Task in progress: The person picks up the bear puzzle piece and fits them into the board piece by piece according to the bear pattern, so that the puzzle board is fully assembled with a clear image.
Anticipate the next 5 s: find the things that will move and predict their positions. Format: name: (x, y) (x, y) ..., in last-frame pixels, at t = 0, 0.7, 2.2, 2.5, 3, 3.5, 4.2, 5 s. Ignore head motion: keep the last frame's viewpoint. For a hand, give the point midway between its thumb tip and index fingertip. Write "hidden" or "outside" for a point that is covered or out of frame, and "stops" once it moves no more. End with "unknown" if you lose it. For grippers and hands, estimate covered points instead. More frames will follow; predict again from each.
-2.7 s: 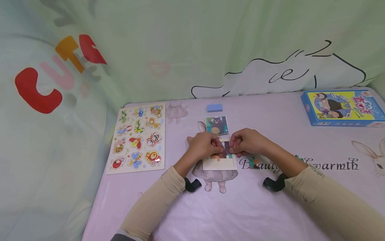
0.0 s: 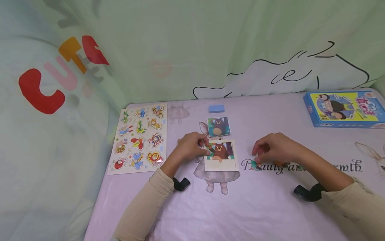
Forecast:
teal corner puzzle piece: (256, 164) (256, 163) (236, 160) (225, 160) (213, 159) (211, 162) stops
right hand: (262, 159) (264, 163) (248, 159) (234, 157) (225, 156) (221, 158) (223, 157) (225, 159)

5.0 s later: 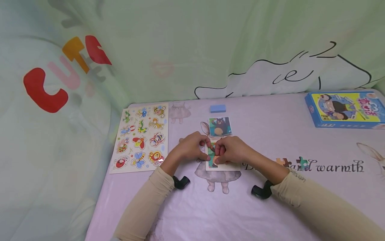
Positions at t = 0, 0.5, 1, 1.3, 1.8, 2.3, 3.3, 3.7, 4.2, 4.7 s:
orange and brown bear belly puzzle piece: (283, 162) (283, 162) (283, 162) (283, 162) (283, 162) (283, 162) (281, 162) (281, 162) (280, 163) (259, 162)
right hand: (226, 159) (226, 157) (226, 157) (226, 157) (234, 155) (264, 154) (287, 162) (287, 162) (287, 162) (266, 160)

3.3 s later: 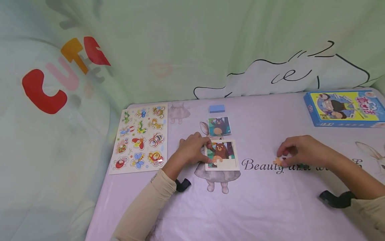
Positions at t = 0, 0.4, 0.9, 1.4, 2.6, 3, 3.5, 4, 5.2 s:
orange and brown bear belly puzzle piece: (280, 161) (280, 161) (279, 163) (258, 162) (220, 162) stops
right hand: (287, 162) (286, 162) (286, 161) (266, 160) (231, 157) (231, 157) (234, 158) (234, 158) (249, 156)

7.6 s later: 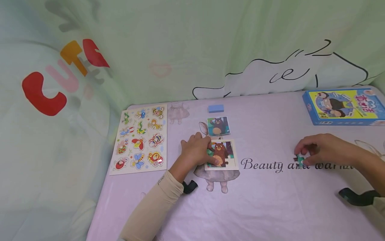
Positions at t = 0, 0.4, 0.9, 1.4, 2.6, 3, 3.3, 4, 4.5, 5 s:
teal and dark brown puzzle piece: (300, 161) (300, 161) (280, 158) (254, 160) (231, 162) stops
left hand: (222, 156) (222, 156) (222, 156) (222, 156) (222, 156) (224, 155) (232, 156) (232, 156) (232, 156) (233, 160)
right hand: (306, 160) (306, 157) (286, 155) (260, 155) (238, 157) (239, 156) (243, 157) stops

